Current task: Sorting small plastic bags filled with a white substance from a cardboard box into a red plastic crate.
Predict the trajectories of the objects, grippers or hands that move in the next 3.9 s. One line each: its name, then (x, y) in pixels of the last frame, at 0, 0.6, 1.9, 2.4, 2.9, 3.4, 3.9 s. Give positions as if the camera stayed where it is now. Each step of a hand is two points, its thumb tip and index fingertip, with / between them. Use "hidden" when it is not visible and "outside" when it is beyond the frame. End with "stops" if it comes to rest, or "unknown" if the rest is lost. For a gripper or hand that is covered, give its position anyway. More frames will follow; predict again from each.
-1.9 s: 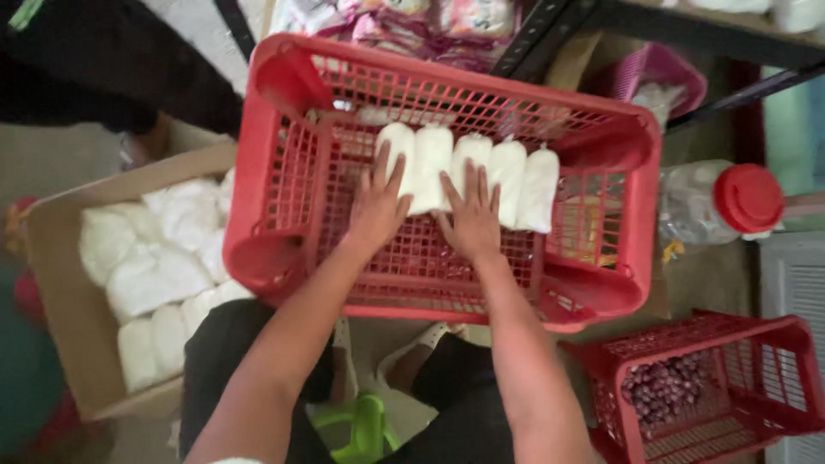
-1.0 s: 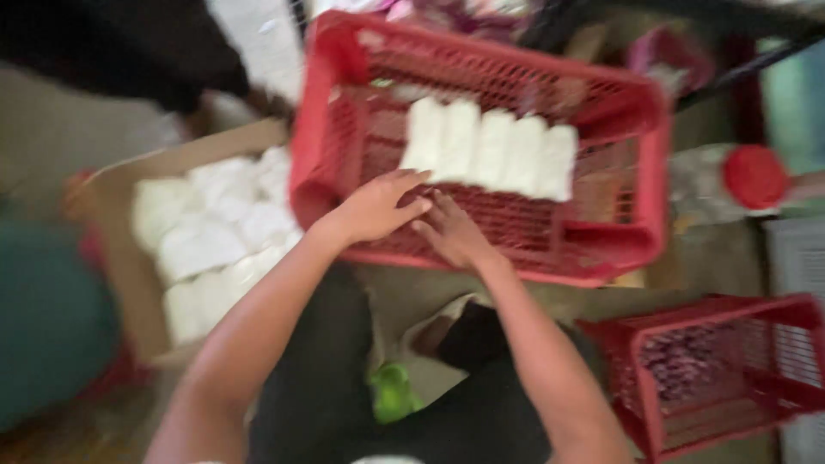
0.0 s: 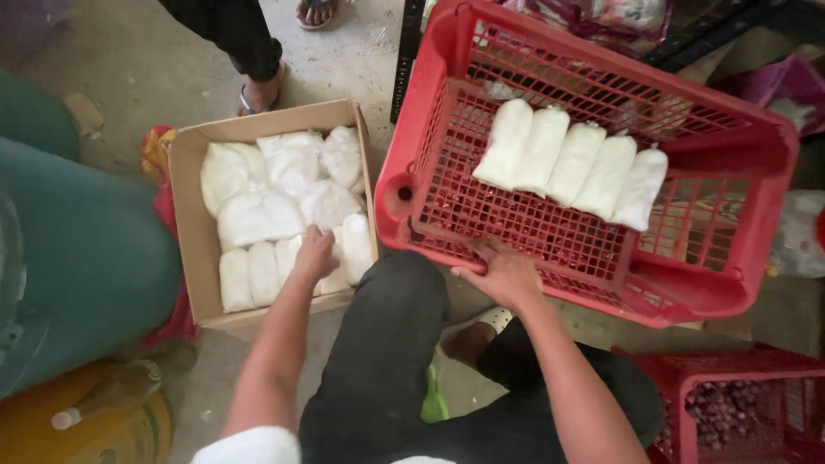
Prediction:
small white filled plastic bag: (330, 262) (429, 231) (502, 203) (475, 124) stops
left hand: (336, 262)/(331, 238) (454, 253)/(441, 207) (511, 207)/(498, 188) (473, 146)/(462, 105) (519, 193)/(514, 135) (515, 195)/(518, 134) (521, 194)/(532, 143)
right hand: (454, 273)/(472, 243) (523, 274)/(536, 219) (511, 268)/(539, 226) (471, 286)/(480, 247) (474, 285)/(469, 257) (583, 213)/(603, 194) (625, 229)/(604, 186)

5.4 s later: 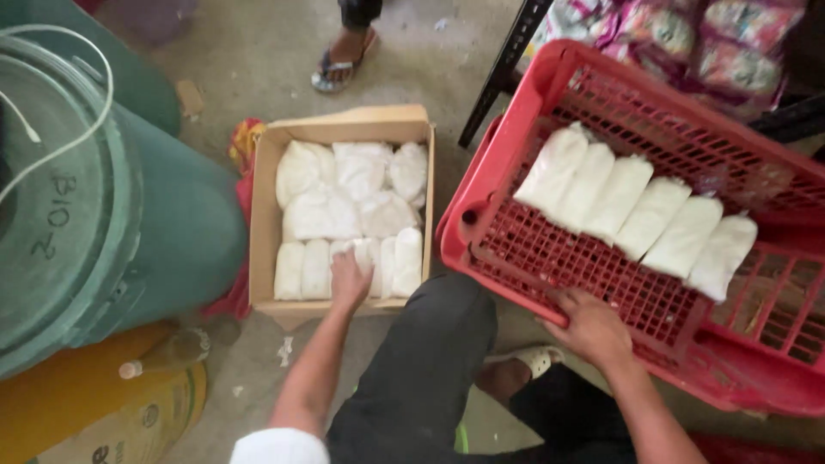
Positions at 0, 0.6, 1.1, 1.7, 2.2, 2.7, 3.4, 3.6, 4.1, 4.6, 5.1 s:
small white filled plastic bag: (344, 262) (364, 271) (593, 280) (558, 289) (555, 156) (534, 160) stops
left hand: (374, 268)/(357, 248) (367, 274)/(357, 255) (584, 266)/(581, 216) (575, 295)/(570, 261) (557, 173)/(559, 118) (528, 204)/(552, 170) (562, 229)/(584, 185) (564, 227)/(585, 185) (577, 237)/(603, 206) (591, 245)/(604, 211) (479, 220)/(496, 212)
right hand: (540, 326)/(553, 295) (537, 330)/(552, 301) (616, 342)/(602, 283) (532, 309)/(537, 300) (534, 298)/(555, 256) (535, 296)/(553, 259) (576, 262)/(603, 235) (582, 263)/(605, 236) (599, 260)/(625, 249) (597, 259)/(630, 224) (566, 278)/(584, 240)

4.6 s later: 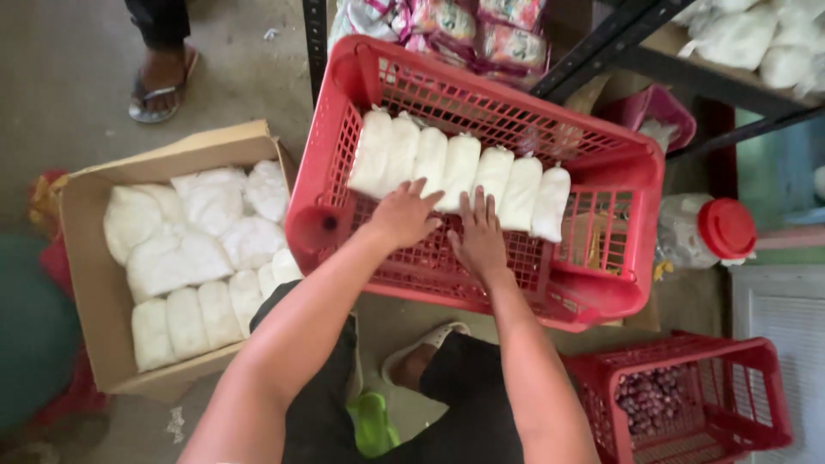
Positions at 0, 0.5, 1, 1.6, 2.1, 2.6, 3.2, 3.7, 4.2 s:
small white filled plastic bag: hidden hidden (258, 301) (275, 295) (259, 324) (440, 297) (422, 284) (449, 281) (492, 270)
left hand: (438, 224)/(440, 190) (279, 246)/(298, 231) (253, 291)/(245, 273) (269, 277)/(252, 276) (256, 336)/(230, 296) (433, 246)/(413, 213) (424, 241)/(426, 231) (465, 271)/(472, 239) (466, 229)/(475, 223)
right hand: (453, 234)/(468, 195) (422, 263)/(431, 222) (401, 306)/(397, 266) (397, 308)/(396, 273) (392, 328)/(395, 285) (430, 312)/(451, 268) (413, 321)/(436, 262) (428, 305)/(454, 262) (506, 274)/(487, 246)

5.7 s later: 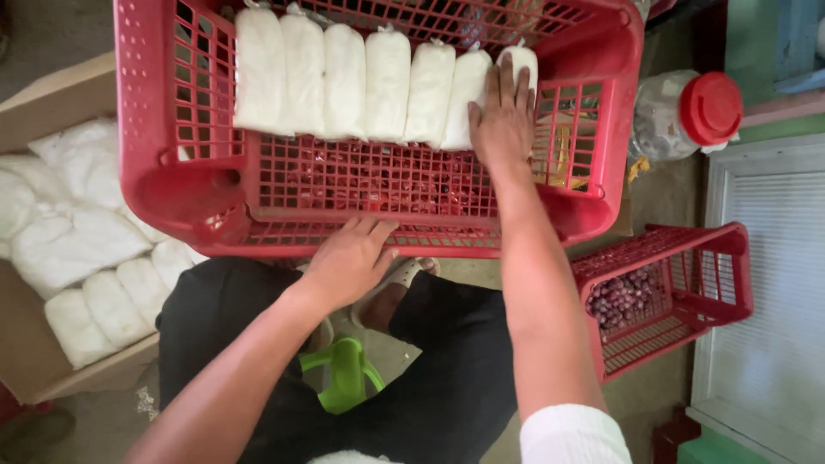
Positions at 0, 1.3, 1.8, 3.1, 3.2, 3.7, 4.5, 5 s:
small white filled plastic bag: (518, 90) (509, 119) stops
small white filled plastic bag: hidden hidden (182, 278) (122, 303) (93, 339) (406, 256) (373, 222) (385, 209)
left hand: (393, 255)/(390, 226) (297, 277)/(303, 240) (176, 258)/(171, 248) (121, 312)/(84, 289) (81, 336)/(33, 330) (415, 231)/(408, 151) (357, 168)/(373, 166) (384, 172)/(387, 159)
right hand: (470, 109)/(493, 68) (381, 276)/(373, 225) (396, 258)/(381, 221) (377, 272)/(368, 208) (357, 291)/(353, 212) (385, 259)/(395, 211) (357, 246)/(396, 169) (371, 235)/(419, 170)

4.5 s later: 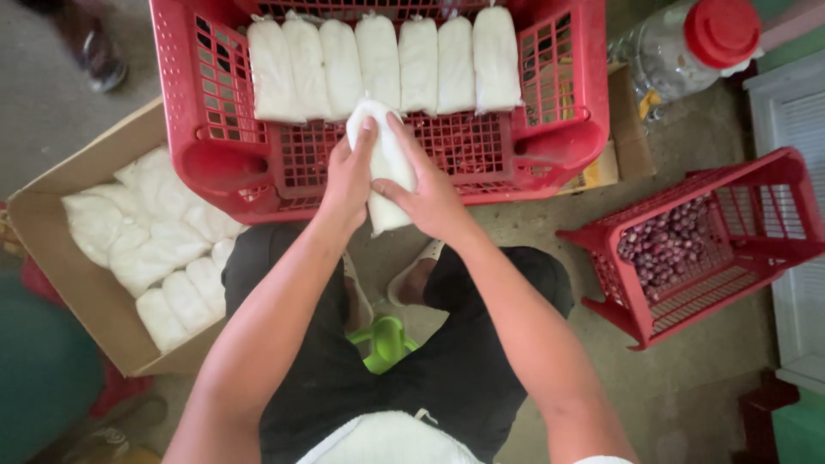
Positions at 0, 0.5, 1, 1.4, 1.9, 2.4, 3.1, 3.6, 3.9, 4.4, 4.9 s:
small white filled plastic bag: (383, 164) (392, 153) (385, 146) (420, 151) (460, 75) (462, 70) (455, 65) (460, 66) (459, 68) (462, 76) (462, 76)
left hand: (365, 122)/(381, 125) (388, 123)/(391, 117) (371, 115)/(361, 89) (416, 156)/(415, 149) (431, 165)/(437, 163) (431, 177)/(432, 169) (428, 184)/(426, 177) (430, 186)/(429, 175) (430, 188)/(430, 176) (432, 187)/(435, 183) (274, 196)/(297, 182)
right hand: (372, 186)/(394, 113) (384, 178)/(416, 114) (386, 174)/(392, 123) (426, 170)/(421, 129) (473, 98)/(470, 61) (434, 88)/(448, 47) (430, 84)/(450, 32) (435, 82)/(454, 33) (435, 82)/(453, 33) (404, 143)/(415, 104) (419, 236)/(406, 200)

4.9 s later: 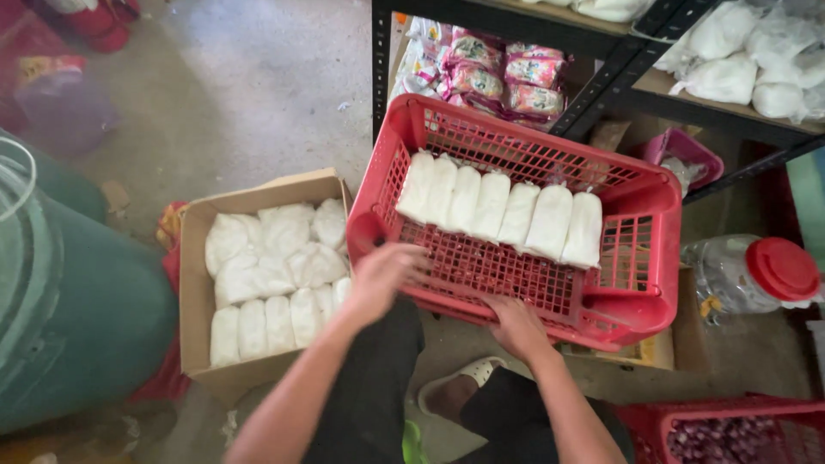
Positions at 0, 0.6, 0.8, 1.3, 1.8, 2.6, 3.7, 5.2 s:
small white filled plastic bag: (344, 296) (344, 296) (344, 296) (344, 289) (346, 284) (374, 246) (512, 321) (479, 308)
left hand: (407, 257)/(422, 253) (307, 296)/(309, 293) (321, 321)/(303, 307) (356, 294)/(324, 282) (349, 300)/(341, 303) (341, 247)/(334, 227) (492, 331)/(492, 319) (461, 287)/(457, 269)
right hand: (485, 327)/(482, 295) (487, 322)/(475, 293) (488, 321)/(479, 291) (488, 318)/(480, 291) (488, 319)/(481, 291) (469, 301)/(475, 265) (528, 277)/(511, 269) (459, 301)/(450, 296)

